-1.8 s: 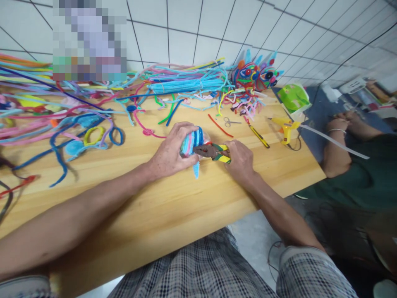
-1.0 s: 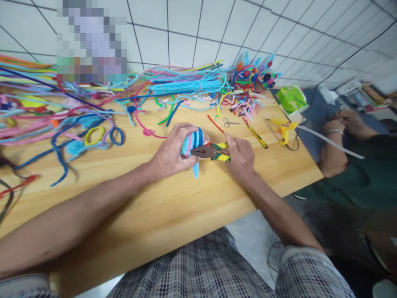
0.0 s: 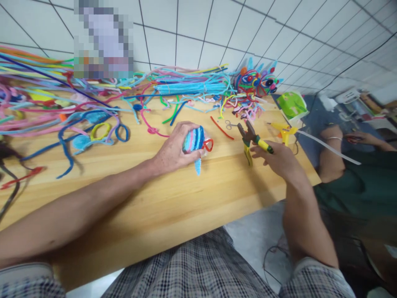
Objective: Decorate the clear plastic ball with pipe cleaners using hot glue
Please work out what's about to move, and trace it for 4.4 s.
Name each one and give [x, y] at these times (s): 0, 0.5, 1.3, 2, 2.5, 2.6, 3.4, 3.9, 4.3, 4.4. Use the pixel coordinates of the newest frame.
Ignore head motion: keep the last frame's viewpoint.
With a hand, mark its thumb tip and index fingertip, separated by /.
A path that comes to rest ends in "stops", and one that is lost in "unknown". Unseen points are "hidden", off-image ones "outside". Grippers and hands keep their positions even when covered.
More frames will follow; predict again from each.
pliers with yellow-green handles: [251, 142] [247, 152] [249, 156] stops
small metal scissors: [231, 125] [231, 125] [231, 125] [233, 129] [233, 128] [233, 128] [224, 145] [223, 149] stops
right hand: [254, 150]/[251, 150] [250, 153]/[249, 156] [231, 123]/[232, 124] [232, 126]/[239, 127] unknown

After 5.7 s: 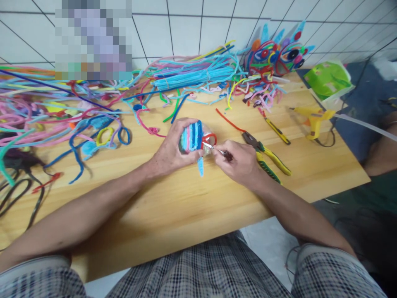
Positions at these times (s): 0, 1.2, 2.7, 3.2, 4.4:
left hand: [204, 154]/[198, 123] [202, 158]/[201, 127] [199, 146]/[199, 129] stops
right hand: [218, 151]/[215, 157] [212, 152]/[212, 157] [211, 152]/[209, 156] stops

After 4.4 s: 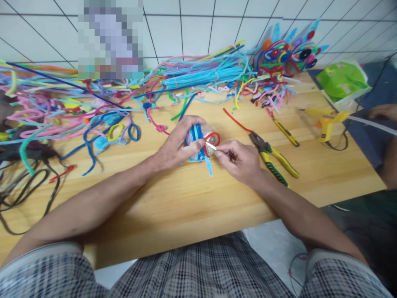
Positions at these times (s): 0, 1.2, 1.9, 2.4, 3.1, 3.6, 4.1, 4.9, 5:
small metal scissors: [221, 151] [221, 153] [221, 154] [222, 151] [257, 121] stops
left hand: [205, 142]/[206, 125] [205, 142]/[206, 126] [205, 141]/[204, 125] [204, 140]/[203, 124] [203, 140]/[203, 125] [203, 142]/[203, 127] [207, 151]/[205, 128] [212, 167]/[200, 123] [213, 167]/[202, 120]
right hand: [216, 151]/[215, 153] [216, 154]/[215, 157] [215, 154]/[215, 157] [217, 152]/[218, 156] [247, 122]/[249, 121] [203, 152]/[210, 126] [204, 157]/[209, 128] [208, 165]/[213, 134] [208, 165]/[214, 133]

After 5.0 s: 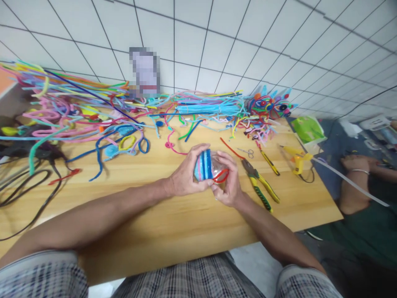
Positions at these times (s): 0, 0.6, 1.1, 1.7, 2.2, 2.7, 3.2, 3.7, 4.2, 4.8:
clear plastic ball decorated with pipe cleaners: [209, 166] [209, 170] [208, 170] [209, 166] [210, 166] [209, 163] [206, 161] [202, 155] [196, 150] [200, 145]
left hand: [214, 186]/[210, 147] [211, 170]/[212, 153] [208, 162]/[211, 153] [213, 179]/[209, 149] [213, 177]/[209, 151] [208, 160]/[205, 147] [201, 148]/[210, 150] [194, 141]/[206, 143] [189, 130]/[202, 135] [188, 126]/[203, 128]
right hand: [210, 184]/[219, 159] [209, 191]/[217, 170] [208, 189]/[215, 163] [209, 182]/[215, 156] [208, 181]/[215, 156] [224, 173]/[223, 148] [222, 169]/[221, 148] [236, 159]/[226, 148] [216, 160]/[217, 149] [255, 131]/[254, 130]

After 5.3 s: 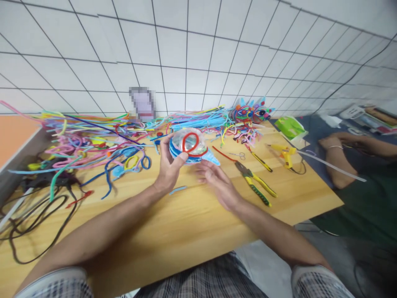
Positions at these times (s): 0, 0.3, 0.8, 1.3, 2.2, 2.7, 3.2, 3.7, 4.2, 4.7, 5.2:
clear plastic ball decorated with pipe cleaners: [188, 146] [205, 148] [200, 165] [201, 165] [203, 166] [205, 165] [203, 166] [204, 166] [206, 166] [209, 169] [211, 170]
left hand: [187, 152]/[177, 135] [195, 170]/[186, 148] [193, 151]/[196, 151] [199, 156]/[198, 156] [197, 158]/[200, 157] [199, 162]/[204, 153] [200, 165]/[204, 155] [202, 166]/[204, 152] [199, 160]/[205, 152] [200, 161]/[205, 155] [200, 162]/[203, 160]
right hand: [205, 169]/[200, 164] [211, 156]/[210, 143] unknown

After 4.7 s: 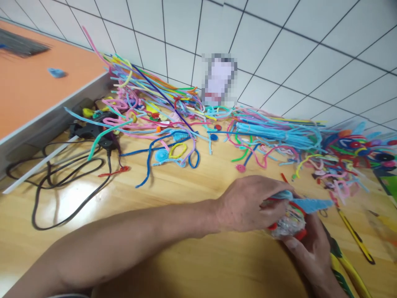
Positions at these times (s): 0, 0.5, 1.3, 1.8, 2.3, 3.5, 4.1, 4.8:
clear plastic ball decorated with pipe cleaners: [287, 219] [289, 223] [290, 222] [291, 221] [291, 220] [281, 215] [279, 209] [278, 206]
left hand: [283, 203]/[291, 196] [280, 204]/[282, 200] [275, 202]/[282, 200] [277, 205]/[281, 205] [280, 204]/[281, 205] [277, 204]/[269, 195] [279, 210]/[267, 178] [287, 219]/[267, 189]
right hand: [282, 230]/[287, 198] [284, 235]/[296, 200] [287, 238]/[297, 202] [285, 235]/[298, 198] [286, 235]/[294, 198] [275, 230]/[284, 196] [271, 220]/[279, 197] [285, 226]/[282, 191]

